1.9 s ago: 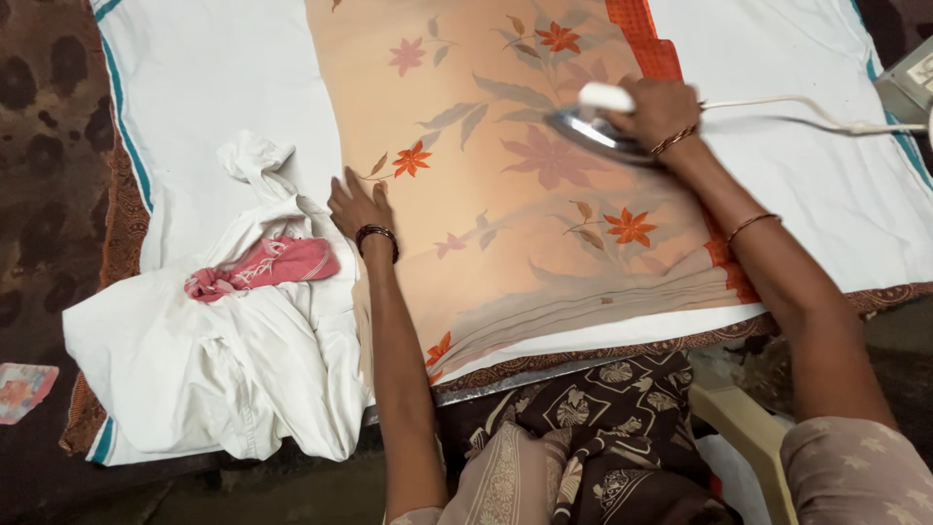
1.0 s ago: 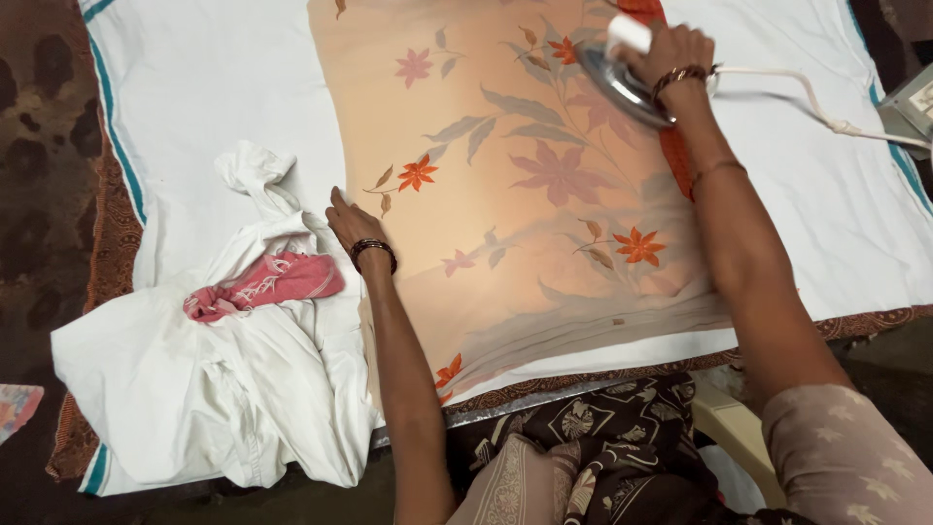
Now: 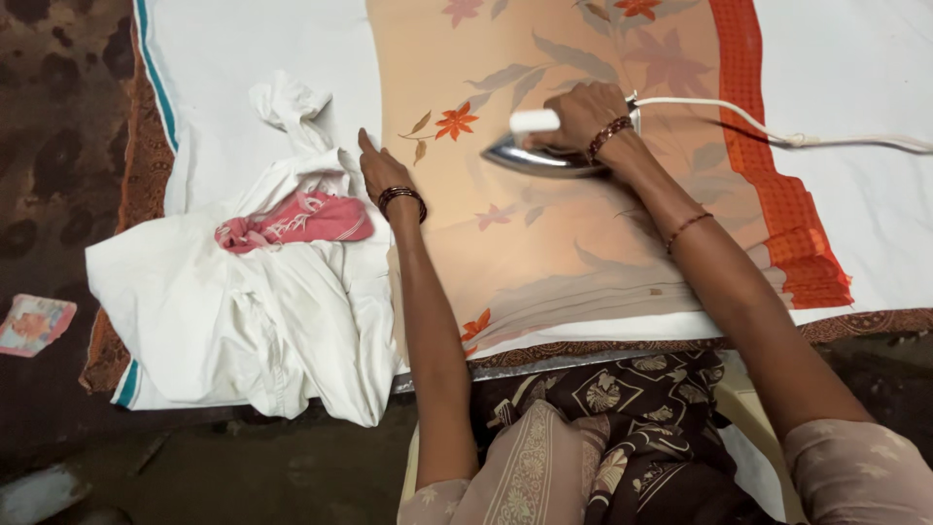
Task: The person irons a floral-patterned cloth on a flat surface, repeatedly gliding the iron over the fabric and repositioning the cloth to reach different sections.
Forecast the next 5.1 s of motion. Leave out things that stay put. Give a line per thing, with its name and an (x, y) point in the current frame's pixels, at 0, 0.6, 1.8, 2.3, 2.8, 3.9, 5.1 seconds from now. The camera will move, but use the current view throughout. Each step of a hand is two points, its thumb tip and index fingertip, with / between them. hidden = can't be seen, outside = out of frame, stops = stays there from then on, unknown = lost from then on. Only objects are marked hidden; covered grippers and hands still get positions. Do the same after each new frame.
white and steel electric iron: (551, 143) (499, 161) (447, 149) (491, 178) (677, 89) (713, 9) (498, 100)
left hand: (382, 152)/(359, 132) (377, 153)/(353, 131) (369, 153)/(362, 134) (370, 154)/(361, 136) (374, 152)/(363, 137) (457, 138)/(434, 110) (433, 136)/(401, 117)
right hand: (530, 145)/(557, 119) (478, 166)/(503, 139) (415, 158)/(431, 128) (465, 184)/(495, 158) (647, 72)/(693, 62) outside (471, 100)/(499, 84)

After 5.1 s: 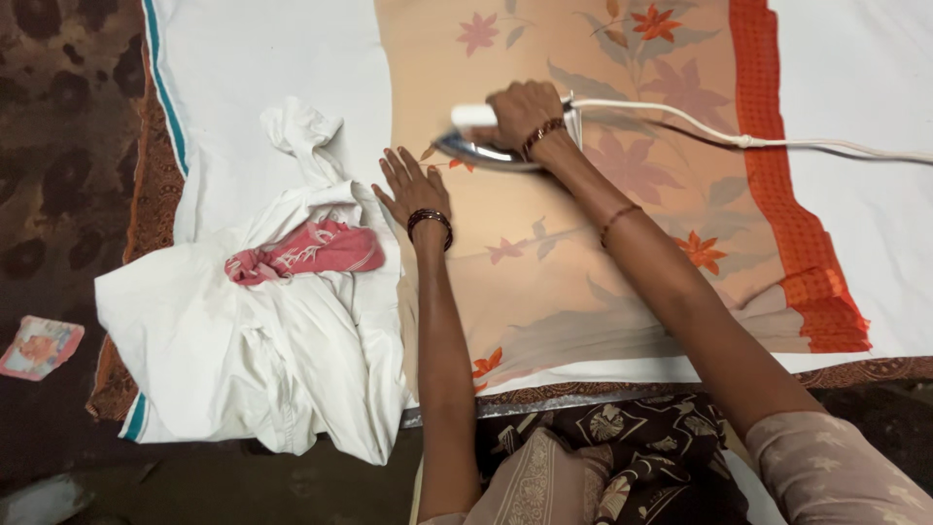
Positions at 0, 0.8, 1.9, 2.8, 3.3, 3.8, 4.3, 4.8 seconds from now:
white and steel electric iron: (499, 137) (445, 78) (644, 65) (754, 80) (709, 70) (695, 43) (561, 136) (491, 181)
left hand: (431, 169)/(399, 149) (431, 172)/(393, 153) (429, 169)/(390, 153) (425, 170)/(399, 152) (425, 171)/(401, 152) (419, 172)/(399, 153) (396, 180)/(377, 151) (393, 178)/(371, 152)
right hand: (470, 138)/(500, 121) (407, 71)/(442, 58) (615, 39)/(659, 30) (726, 64)/(770, 57) (681, 55)/(724, 45) (667, 22)/(712, 19) (532, 129)/(563, 113) (461, 184)/(488, 158)

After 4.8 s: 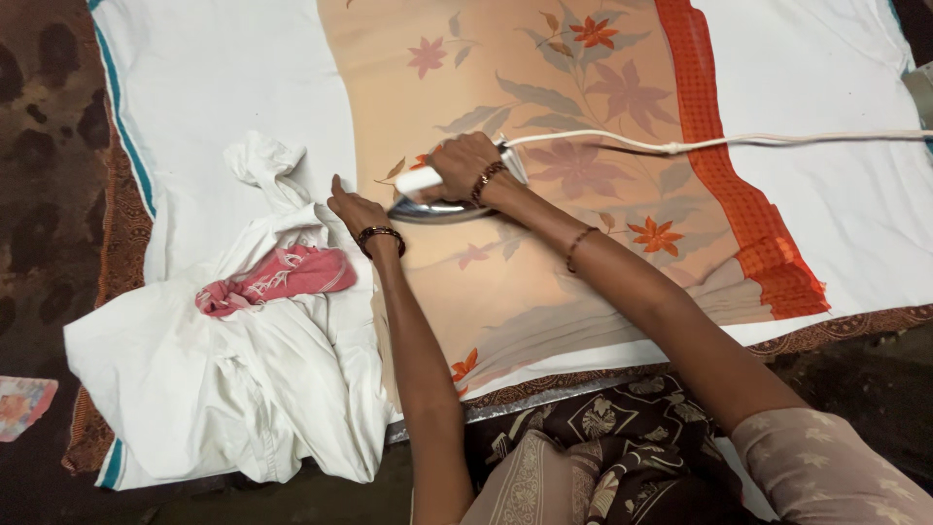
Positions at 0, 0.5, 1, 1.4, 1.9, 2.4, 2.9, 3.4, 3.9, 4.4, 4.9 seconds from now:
white and steel electric iron: (449, 191) (403, 144) (484, 95) (671, 57) (693, 126) (775, 57) (790, 68) stops
left hand: (356, 200)/(333, 177) (346, 189)/(327, 183) (364, 194)/(342, 182) (357, 193)/(347, 185) (358, 185)/(344, 185) (372, 178)/(357, 182) (351, 176)/(347, 181) (339, 177)/(328, 181) (342, 179)/(325, 185) (340, 178)/(329, 182) (341, 263)/(353, 252)
right hand: (419, 197)/(444, 170) (371, 149)/(397, 130) (445, 86)/(475, 73) (635, 32)/(676, 32) (648, 120)/(681, 103) (749, 12)/(781, 25) (690, 78)/(700, 66) (678, 77)/(697, 66) (679, 79)/(693, 73) (697, 73)/(700, 71) (784, 147)/(774, 140)

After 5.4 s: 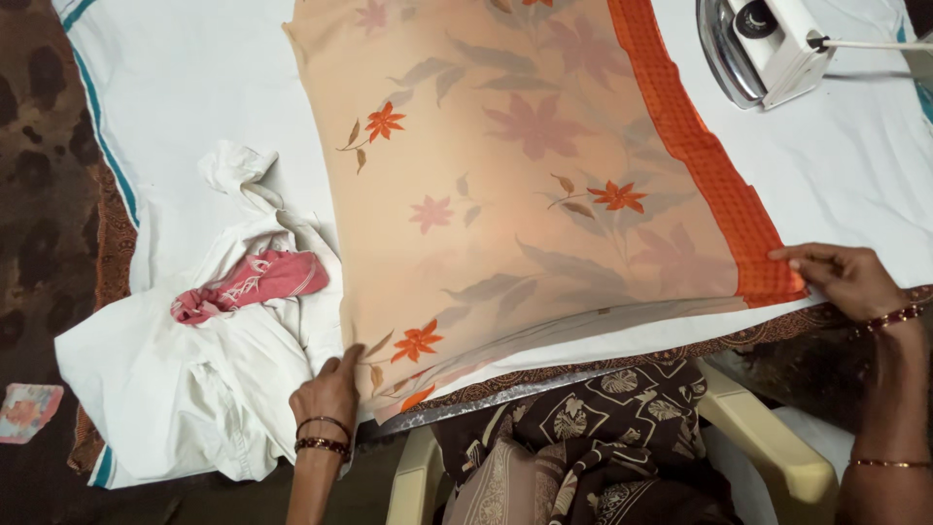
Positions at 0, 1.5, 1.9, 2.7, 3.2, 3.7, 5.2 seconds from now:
white and steel electric iron: (761, 41) (737, 20) (632, 83) (619, 4) (614, 149) (611, 29) (431, 127)
peach floral cloth with orange border: (525, 182) (516, 149) stops
left hand: (340, 376)/(356, 344) (424, 172)/(406, 143) (421, 170)/(404, 142) (392, 173)/(371, 150) (389, 171)/(366, 147) (381, 171)/(361, 150) (341, 189)/(317, 162)
right hand: (792, 262)/(779, 255) outside (624, 68)/(652, 44) outside (606, 156)/(626, 123) (592, 23)/outside (412, 128)/(440, 103)

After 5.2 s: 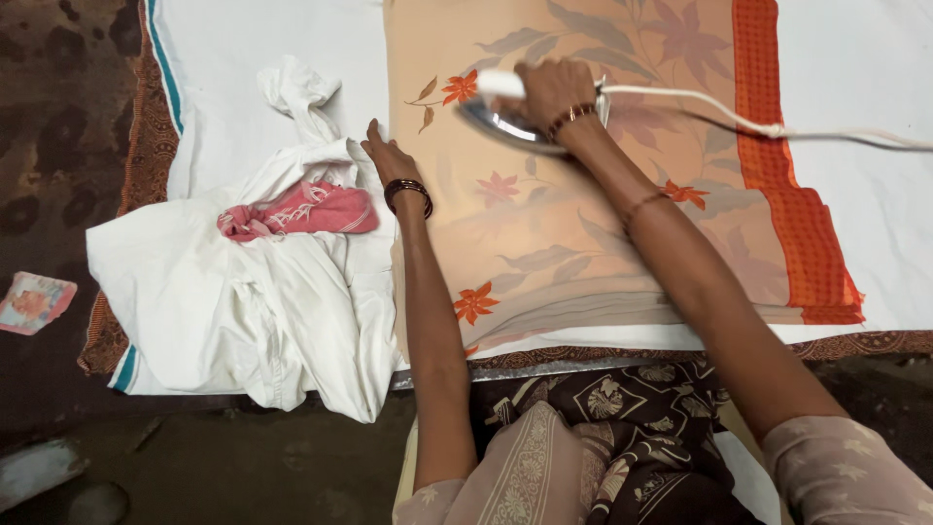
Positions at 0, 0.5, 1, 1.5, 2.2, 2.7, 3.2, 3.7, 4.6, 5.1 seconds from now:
white and steel electric iron: (525, 111) (478, 159) (451, 148) (441, 157) (573, 93) (518, 134) (514, 40) (454, 113) (443, 36) (470, 49)
left hand: (392, 154)/(374, 121) (378, 140)/(385, 131) (379, 134)/(384, 132) (372, 130)/(387, 133) (371, 130)/(382, 129) (431, 117)/(412, 92) (417, 113)/(384, 92) (385, 112)/(350, 99) (450, 118)/(408, 92) (459, 135)/(413, 106)
right hand: (495, 107)/(527, 86) (457, 162)/(472, 125) (422, 151)/(449, 123) (413, 166)/(436, 132) (542, 82)/(581, 63) (494, 133)/(527, 109) (482, 22)/(516, 12) (430, 118)/(451, 88) (412, 27)/(438, 7) (439, 38)/(468, 25)

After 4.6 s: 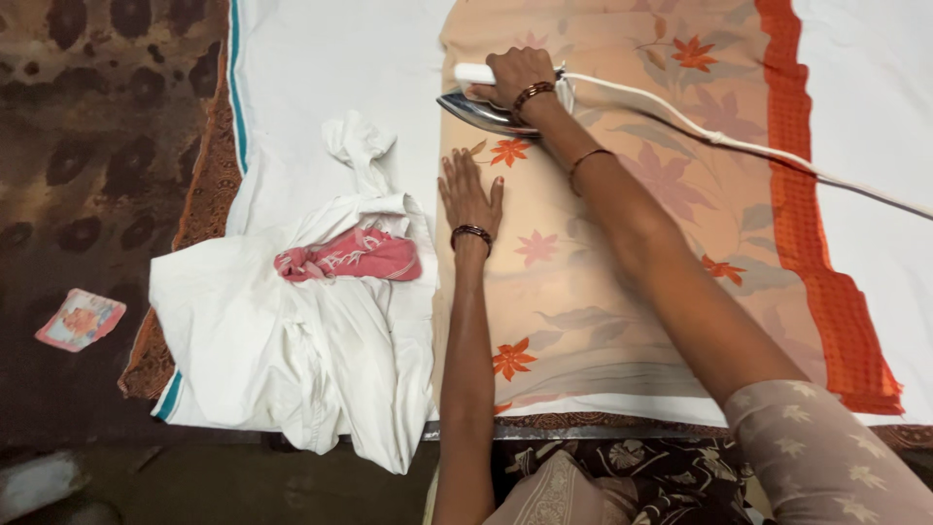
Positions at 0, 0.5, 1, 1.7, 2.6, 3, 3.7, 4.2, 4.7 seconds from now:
white and steel electric iron: (499, 101) (524, 115) (691, 100) (725, 187) (777, 164) (778, 86) (774, 187) (751, 176) (616, 223)
right hand: (471, 91)/(497, 74) (496, 103)/(524, 92) (662, 76)/(703, 73) (695, 179)/(732, 159) (759, 153)/(795, 134) (763, 60)/(812, 62) (754, 187)/(781, 160) (724, 164)/(764, 150) (599, 220)/(623, 196)

